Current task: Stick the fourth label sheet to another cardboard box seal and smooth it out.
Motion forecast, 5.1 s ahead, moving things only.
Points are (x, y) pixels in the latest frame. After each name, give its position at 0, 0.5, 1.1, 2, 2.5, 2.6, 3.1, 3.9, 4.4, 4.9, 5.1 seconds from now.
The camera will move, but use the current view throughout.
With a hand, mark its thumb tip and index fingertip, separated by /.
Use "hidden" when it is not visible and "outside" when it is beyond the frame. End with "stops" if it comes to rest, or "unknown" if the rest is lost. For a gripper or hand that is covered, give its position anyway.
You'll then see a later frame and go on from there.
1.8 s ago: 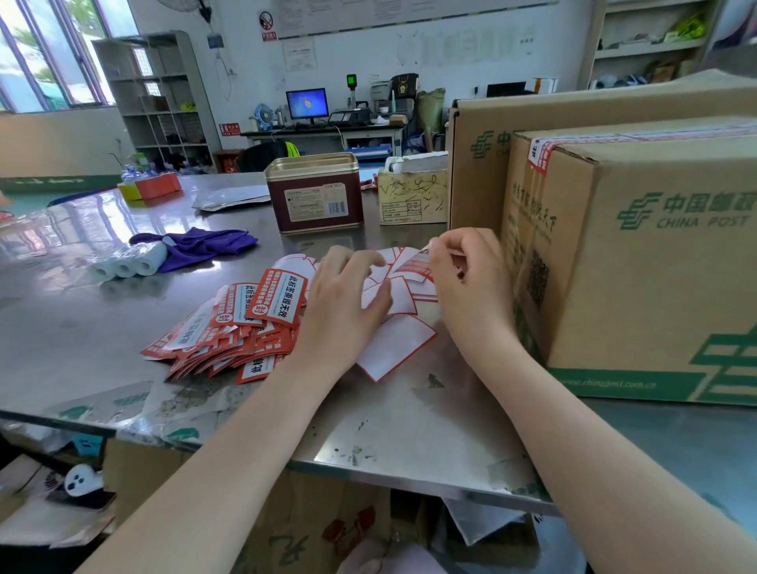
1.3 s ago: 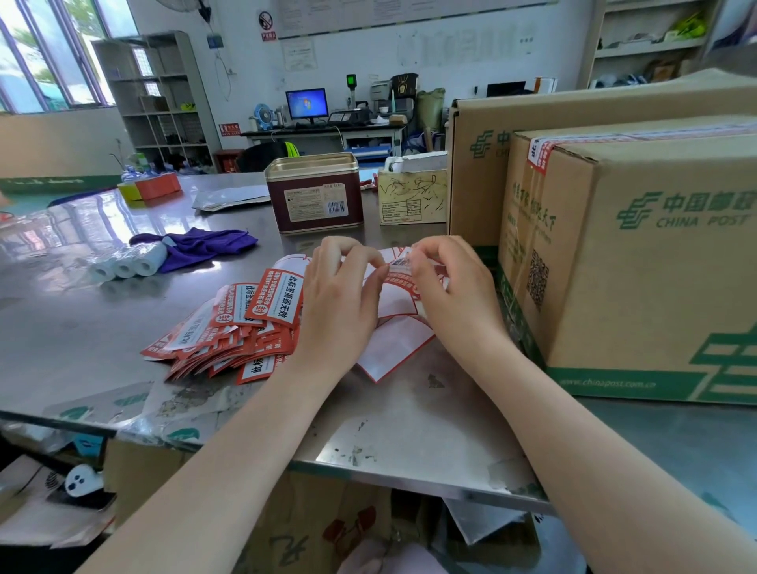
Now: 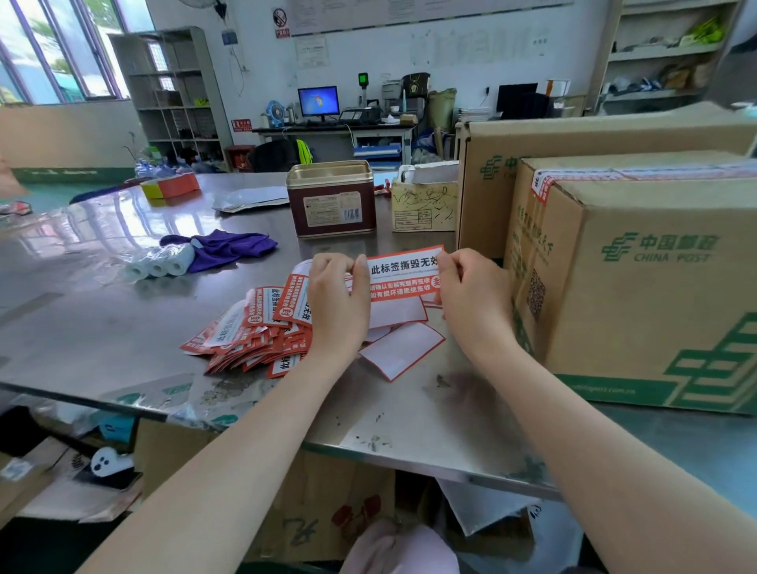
red and white seal label: (405, 277) (430, 174) (651, 108) outside (733, 61) (683, 61) (515, 83) (471, 137) (473, 144) stops
left hand: (361, 253)/(362, 274) (386, 175)/(390, 207) (597, 98)/(581, 149) outside/(754, 107) (681, 30)/(675, 62) (641, 20)/(633, 53) (483, 67)/(474, 78) (448, 115)/(444, 133) (448, 124)/(444, 137) (451, 128)/(444, 137) (453, 128)/(446, 138)
right hand: (443, 246)/(436, 272) (470, 106)/(466, 153) (752, 42)/(744, 95) outside outside outside (562, 53)/(551, 82) (510, 94)/(508, 121) (511, 101)/(511, 122) (514, 106)/(516, 121) (514, 107)/(515, 123)

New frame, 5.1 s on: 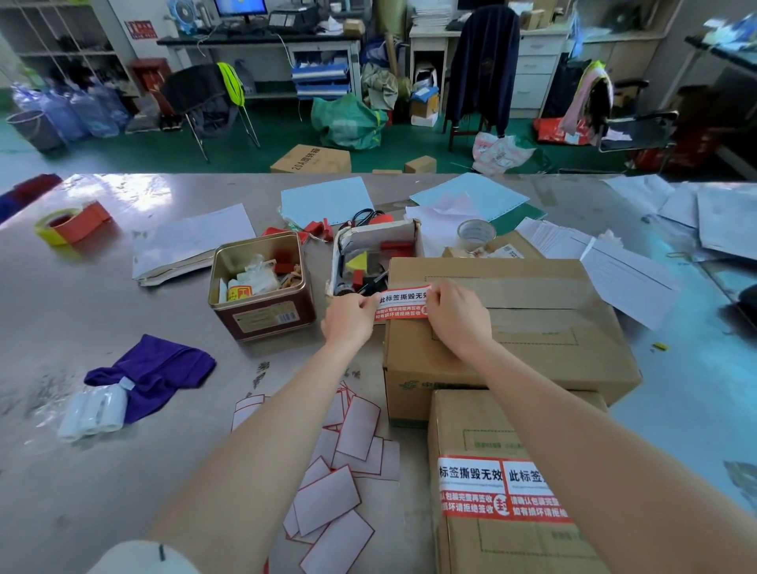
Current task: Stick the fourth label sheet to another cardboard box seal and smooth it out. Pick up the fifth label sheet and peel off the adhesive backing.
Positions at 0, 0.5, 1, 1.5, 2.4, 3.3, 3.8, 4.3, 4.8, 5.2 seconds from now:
red and white seal label: hidden hidden hidden hidden hidden (238, 506) (241, 498) (234, 477) (233, 473) (225, 475)
left hand: (377, 288)/(368, 318) (370, 323)/(342, 323) (412, 334)/(395, 295) (447, 335)/(427, 293) (411, 316)/(400, 300) (251, 465)/(256, 443) (245, 465)/(242, 452) (253, 443)/(248, 447) (249, 453)/(253, 431) (239, 457)/(247, 435)
right hand: (437, 286)/(438, 305) (434, 287)/(437, 307) (434, 289)/(445, 315) (478, 282)/(459, 302) (462, 289)/(459, 316) (296, 438)/(290, 440) (296, 477)/(291, 478) (231, 498)/(253, 467) (224, 494)/(253, 463) (231, 490)/(248, 468)

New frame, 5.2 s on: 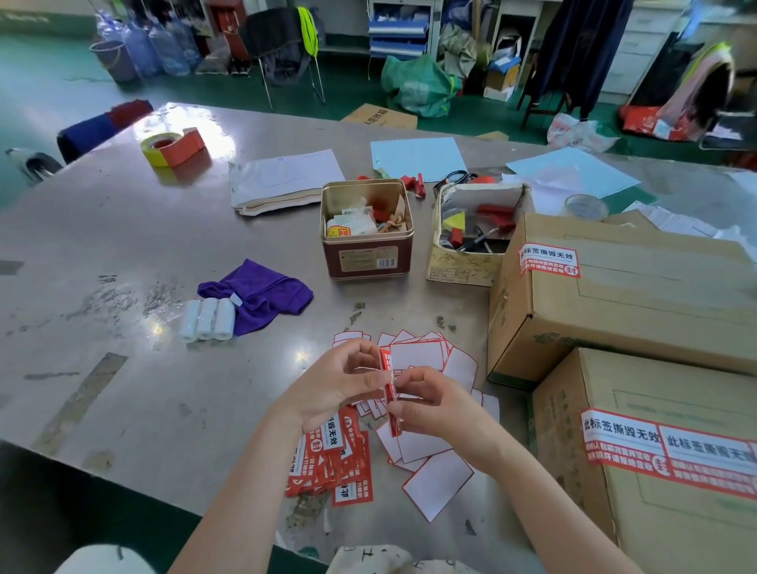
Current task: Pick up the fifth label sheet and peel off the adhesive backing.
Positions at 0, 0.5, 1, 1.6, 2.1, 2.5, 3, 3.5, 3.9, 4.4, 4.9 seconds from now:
red and white seal label: (392, 391) (421, 381) (422, 388) (424, 387) (426, 385) (423, 381) (406, 373) (407, 384) (406, 385) (414, 368) (409, 370)
red and white seal label: (387, 383) (380, 387) (352, 428) (356, 435) stops
left hand: (396, 370)/(389, 355) (371, 372)/(371, 363) (352, 407)/(350, 382) (393, 372)/(400, 396) (393, 376)/(405, 390) (390, 374)/(402, 380) (397, 363)/(406, 365) (406, 367)/(412, 369) (406, 359)/(411, 355) (397, 354)/(402, 360) (395, 358)/(394, 364)
right hand: (383, 400)/(389, 385) (423, 376)/(410, 372) (422, 383)/(411, 383) (427, 379)/(414, 379) (429, 379)/(415, 380) (428, 374)/(419, 348) (408, 373)/(400, 355) (415, 372)/(405, 366) (411, 369)/(404, 366) (433, 357)/(420, 368) (430, 353)/(418, 361)

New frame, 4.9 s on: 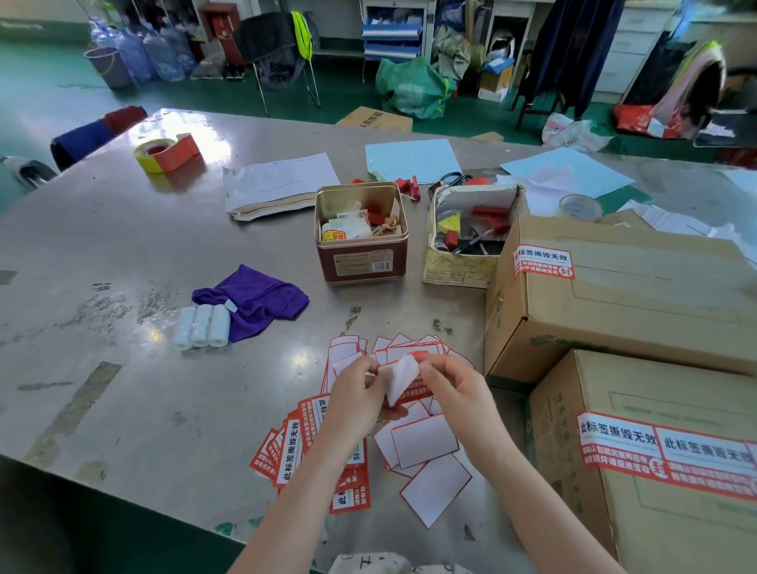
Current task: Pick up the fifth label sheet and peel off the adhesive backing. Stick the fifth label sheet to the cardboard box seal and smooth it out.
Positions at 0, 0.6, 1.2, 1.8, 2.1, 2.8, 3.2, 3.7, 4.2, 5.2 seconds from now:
red and white seal label: (405, 375) (418, 382) (422, 363) (431, 370) (429, 373) (506, 330) (584, 291) (602, 256) (594, 262) (595, 269)
left hand: (390, 363)/(389, 370) (381, 385)/(388, 387) (375, 394)/(379, 401) (398, 367)/(392, 336) (413, 366)/(413, 357) (476, 301)/(471, 306) (552, 263)/(538, 268) (555, 254)/(541, 239) (531, 265)/(528, 263) (562, 297)/(577, 281)
right hand: (425, 358)/(413, 366) (437, 351)/(421, 375) (449, 346)/(431, 351) (446, 357)/(438, 355) (442, 364)/(431, 363) (551, 320)/(530, 344) (641, 277)/(642, 324) (663, 240)/(646, 282) (644, 247)/(645, 284) (636, 252)/(640, 289)

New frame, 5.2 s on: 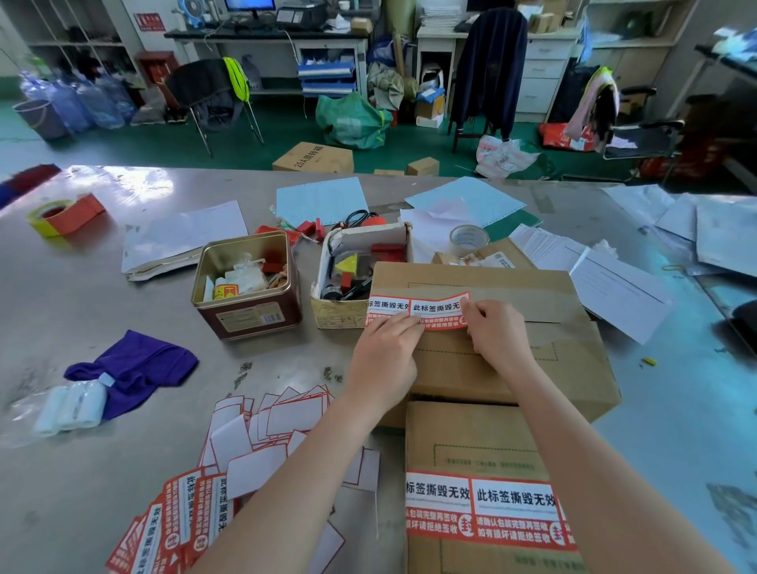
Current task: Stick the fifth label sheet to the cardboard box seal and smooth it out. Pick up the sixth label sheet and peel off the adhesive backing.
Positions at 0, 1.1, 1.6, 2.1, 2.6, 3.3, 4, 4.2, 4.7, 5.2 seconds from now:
left hand: (399, 348)/(419, 328) (439, 330)/(419, 294) (503, 351)/(475, 302) (440, 348)/(428, 309) (431, 361)/(416, 318) (251, 455)/(254, 427) (199, 515)/(212, 456) (203, 513)/(215, 456) (211, 513)/(219, 462) (215, 510)/(214, 460)
right hand: (465, 295)/(474, 331) (485, 296)/(496, 327) (520, 299)/(506, 323) (482, 339)/(461, 318) (478, 361)/(462, 328) (293, 448)/(277, 436) (242, 513)/(238, 512) (245, 512)/(241, 516) (242, 515)/(238, 522) (239, 517)/(237, 530)

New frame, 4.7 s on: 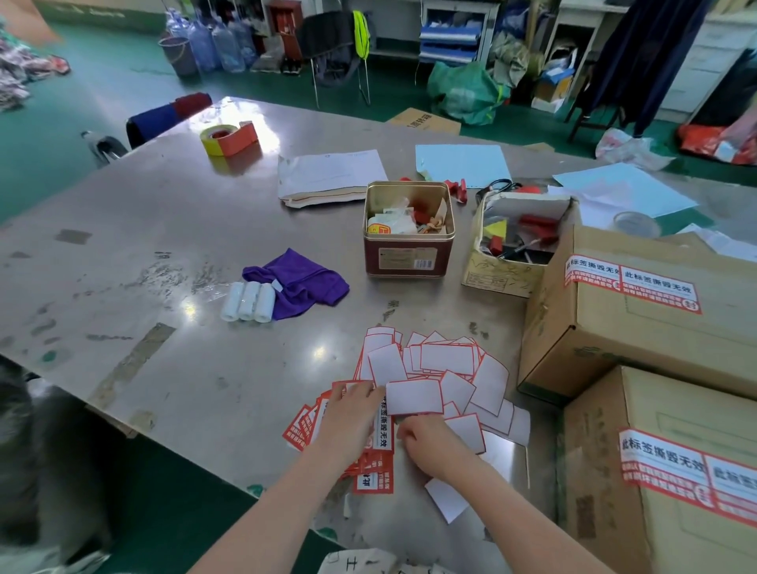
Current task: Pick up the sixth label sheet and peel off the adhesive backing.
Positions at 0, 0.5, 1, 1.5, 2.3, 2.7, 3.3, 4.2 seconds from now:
red and white seal label: (381, 423) (382, 421) (396, 384) (409, 380) (426, 381) (426, 382) (424, 391) (435, 406)
left hand: (379, 419)/(386, 378) (387, 417)/(387, 375) (403, 388)/(401, 383) (417, 385)/(408, 382) (400, 365)/(414, 378) (399, 373)/(413, 382) (426, 385)/(435, 398) (429, 388)/(437, 392)
right hand: (407, 429)/(397, 435) (405, 430)/(397, 441) (385, 418)/(396, 414) (413, 400)/(412, 394) (449, 379)/(434, 369) (453, 380)/(435, 373) (427, 388)/(418, 385) (435, 391)/(429, 393)

